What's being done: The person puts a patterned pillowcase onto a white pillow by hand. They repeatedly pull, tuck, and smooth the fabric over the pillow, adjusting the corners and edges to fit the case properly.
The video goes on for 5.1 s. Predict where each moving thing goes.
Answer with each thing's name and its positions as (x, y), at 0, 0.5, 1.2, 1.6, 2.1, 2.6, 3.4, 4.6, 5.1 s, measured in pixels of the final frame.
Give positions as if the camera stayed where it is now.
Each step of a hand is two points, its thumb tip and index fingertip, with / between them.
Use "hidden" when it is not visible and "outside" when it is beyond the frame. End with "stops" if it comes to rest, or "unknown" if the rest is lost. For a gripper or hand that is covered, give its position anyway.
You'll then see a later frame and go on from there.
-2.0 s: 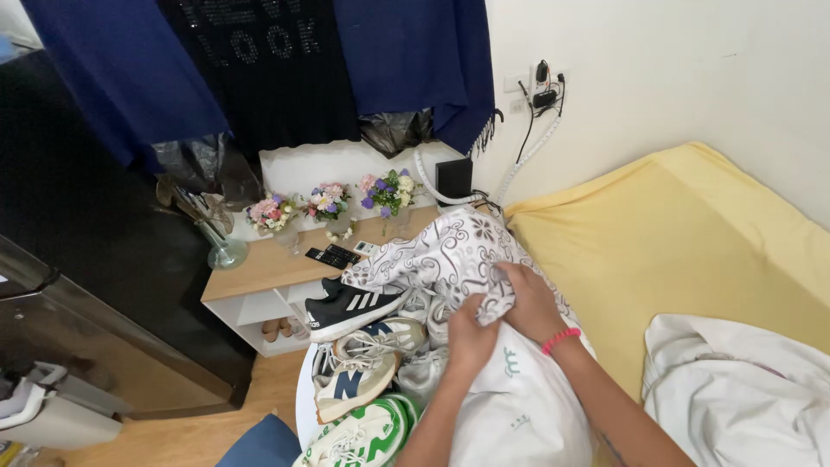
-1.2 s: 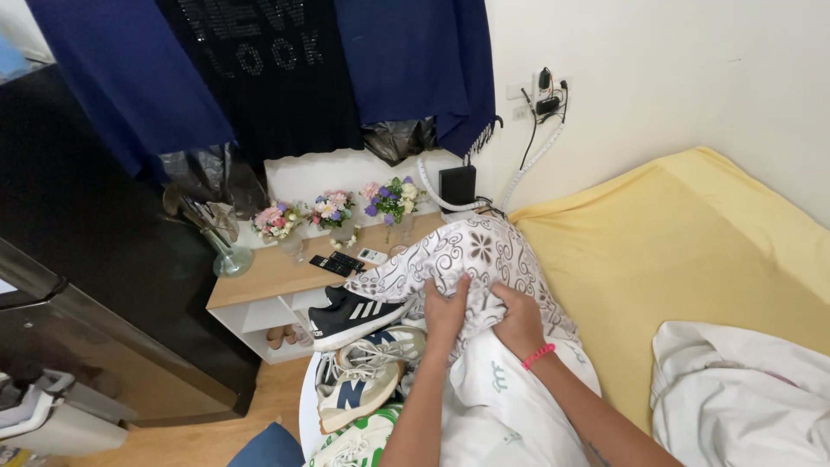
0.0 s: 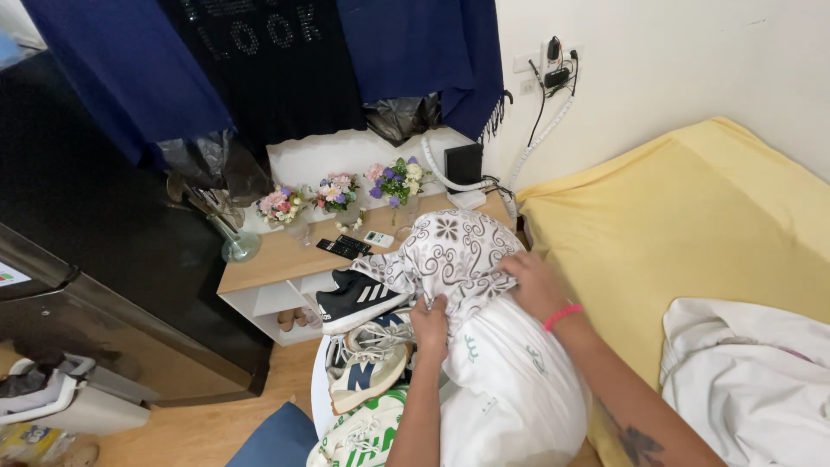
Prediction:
patterned pillowcase: (456, 259) (472, 246) (419, 254) (417, 252) (429, 252) (468, 221) (482, 244) (486, 281) (483, 286)
white pillow: (512, 370) (509, 360) (450, 362) (460, 352) (473, 341) (479, 334) (472, 358) (474, 380) (475, 384)
left hand: (443, 298)/(443, 290) (503, 318)/(436, 269) (377, 304)/(357, 288) (407, 320)/(402, 305) (408, 315)/(398, 310) (386, 307)/(383, 302) (476, 290)/(473, 249) (511, 382)/(511, 370) (507, 401)/(501, 392)
right hand: (506, 286)/(502, 275) (527, 264)/(526, 249) (430, 313)/(418, 306) (489, 269)/(479, 259) (529, 270)/(527, 261) (548, 260)/(548, 239) (509, 346)/(501, 325) (546, 278)/(553, 284) (557, 253)/(566, 264)

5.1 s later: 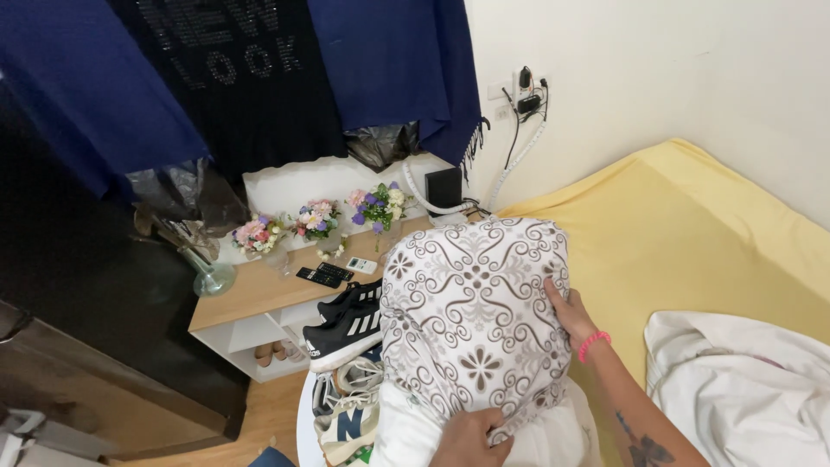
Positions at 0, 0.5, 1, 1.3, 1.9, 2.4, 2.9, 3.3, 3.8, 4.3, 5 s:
patterned pillowcase: (476, 318) (465, 309) (487, 261) (461, 219) (452, 283) (456, 285) (438, 294) (433, 293) (463, 270) (444, 255) (482, 255)
white pillow: (473, 422) (470, 446) (488, 450) outside (494, 461) (491, 462) (490, 446) (490, 431) (505, 385) (495, 361) (494, 368)
left hand: (509, 439)/(502, 430) (371, 286)/(358, 281) (379, 260)/(380, 247) (376, 286)/(350, 233) (455, 293)/(430, 269) (437, 299)/(416, 273) (411, 301)/(395, 281) (403, 296)/(397, 283) (431, 268)/(425, 262) (446, 273)/(433, 270) (468, 318)/(454, 280)
right hand: (546, 280)/(555, 290) (524, 281)/(521, 265) (619, 209)/(617, 189) (601, 136)/(591, 112) (476, 250)/(483, 204) (482, 258)/(497, 218) (483, 272)/(486, 269) (480, 300)/(484, 281) (506, 367)/(493, 303) (478, 294)/(469, 277) (482, 325)/(486, 315)

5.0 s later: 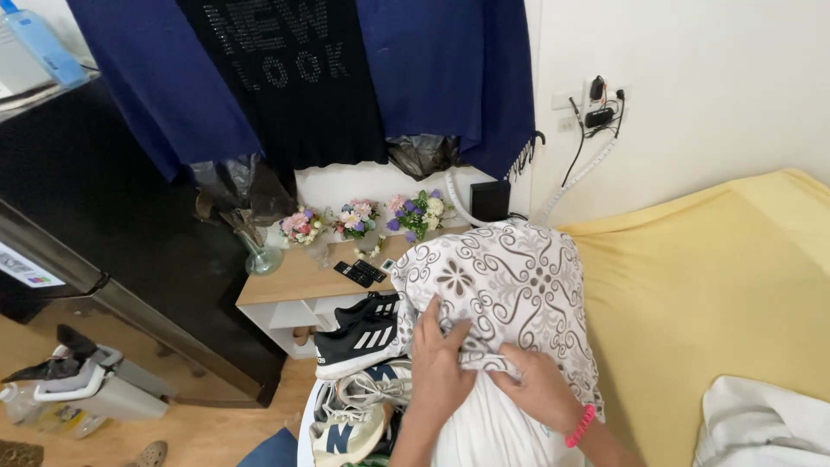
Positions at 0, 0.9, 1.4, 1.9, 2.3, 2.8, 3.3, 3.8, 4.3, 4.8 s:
patterned pillowcase: (503, 296) (535, 295) (520, 290) (481, 300) (523, 295) (496, 307) (531, 303) (519, 297) (505, 286) (495, 290)
white pillow: (495, 422) (492, 418) (517, 418) (517, 424) (503, 412) (516, 437) (480, 425) (510, 419) (495, 413) (506, 422)
left hand: (476, 362)/(466, 319) (460, 329)/(460, 306) (497, 350)/(494, 334) (517, 369)/(514, 348) (470, 333)/(471, 300) (537, 372)/(520, 332) (448, 307)/(443, 295) (492, 345)/(485, 339) (489, 312)/(469, 289) (497, 325)/(502, 307)
right hand: (492, 370)/(499, 361) (506, 364)/(501, 335) (526, 345)/(497, 284) (494, 317)/(500, 298) (518, 324)/(515, 312) (527, 311)/(524, 296) (480, 368)/(483, 352) (523, 339)/(522, 304) (506, 350)/(502, 337) (503, 333)/(499, 325)

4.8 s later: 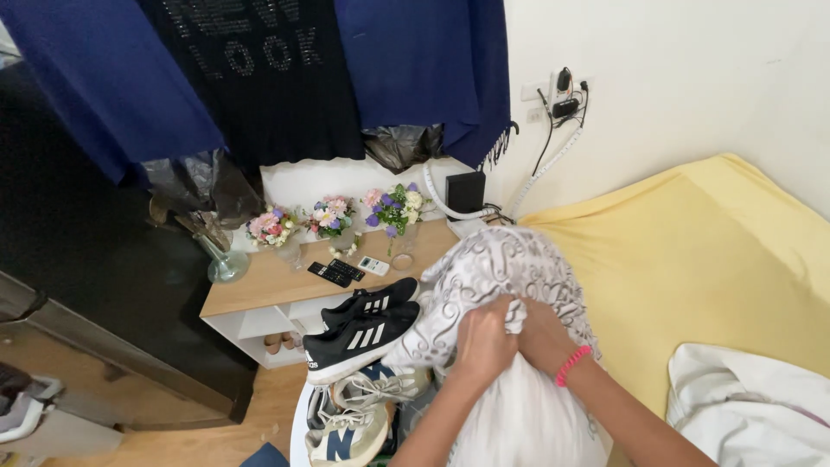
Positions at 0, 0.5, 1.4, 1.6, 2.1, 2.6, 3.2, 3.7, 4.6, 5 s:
patterned pillowcase: (499, 285) (492, 296) (496, 288) (506, 283) (523, 281) (505, 280) (489, 281) (468, 284) (487, 274) (522, 289)
white pillow: (521, 415) (516, 417) (521, 396) (517, 389) (503, 401) (513, 396) (492, 396) (478, 400) (501, 402) (491, 400)
left hand: (507, 320)/(511, 302) (496, 327)/(503, 315) (494, 335)/(481, 330) (459, 323)/(458, 315) (488, 306)/(496, 255) (474, 328)/(484, 313) (509, 332)/(502, 278) (476, 310)/(471, 312) (535, 302)/(560, 278) (568, 344)/(597, 332)
right hand: (507, 328)/(502, 320) (494, 339)/(496, 329) (530, 315)/(527, 281) (540, 323)/(537, 306) (518, 343)/(513, 324) (570, 320)/(565, 280) (536, 335)/(530, 308) (503, 360)/(498, 324) (554, 295)/(547, 261) (597, 291)/(603, 284)

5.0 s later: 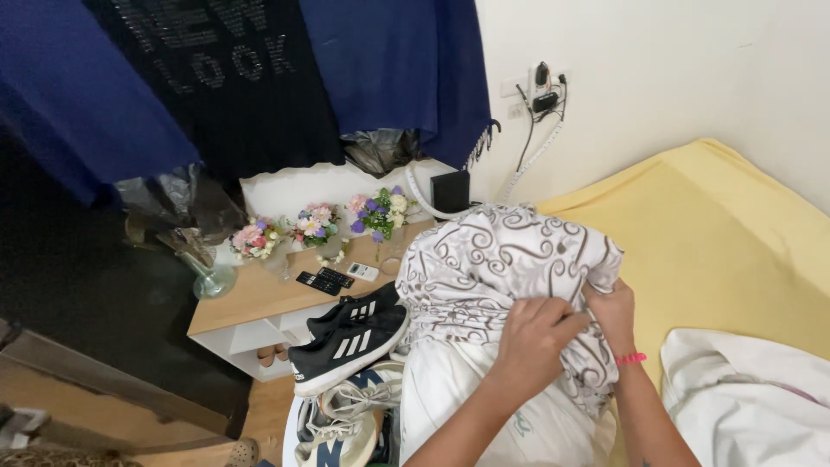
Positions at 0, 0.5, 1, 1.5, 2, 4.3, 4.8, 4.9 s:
patterned pillowcase: (511, 283) (559, 299) (569, 307) (565, 300) (577, 302) (459, 322) (531, 338) (550, 347)
white pillow: (486, 396) (516, 420) (527, 426) (535, 429) (553, 420) (474, 429) (526, 453) (539, 465)
left hand: (558, 336)/(585, 322) (569, 379)/(593, 349) (581, 374)/(610, 351) (592, 388)/(629, 377) (508, 341)/(523, 323) unknown
right hand: (586, 280)/(592, 273) (639, 316)/(643, 306) (656, 340)/(675, 319) (618, 425)/(664, 368) (667, 428)/(664, 407) (538, 410)/(540, 406) (587, 444)/(597, 447) (602, 464)/outside

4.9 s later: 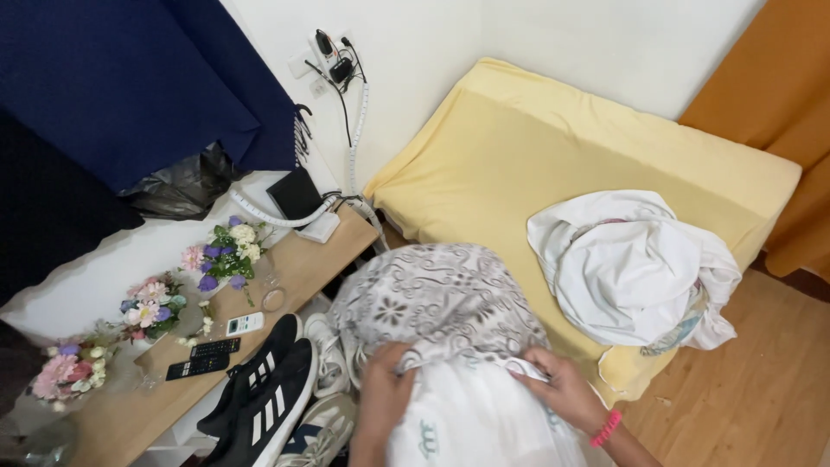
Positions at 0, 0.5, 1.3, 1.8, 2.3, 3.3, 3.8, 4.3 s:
patterned pillowcase: (434, 305) (502, 305) (540, 280) (567, 240) (556, 203) (559, 150) (583, 152) (528, 193)
white pillow: (473, 413) (529, 420) (520, 409) (538, 379) (588, 355) (606, 299) (574, 293) (593, 311)
left hand: (410, 366)/(408, 348) (488, 376)/(491, 362) (502, 363)/(474, 324) (532, 288)/(504, 290) (564, 255)/(571, 249) (574, 222)/(564, 212) (545, 203)/(535, 187) (550, 241)/(552, 240)
right hand: (517, 375)/(525, 373) (571, 382)/(568, 380) (533, 380)/(518, 361) (560, 367)/(564, 348) (603, 276)/(614, 241) (633, 218)/(635, 194) (618, 248)/(596, 217) (617, 256)/(608, 231)

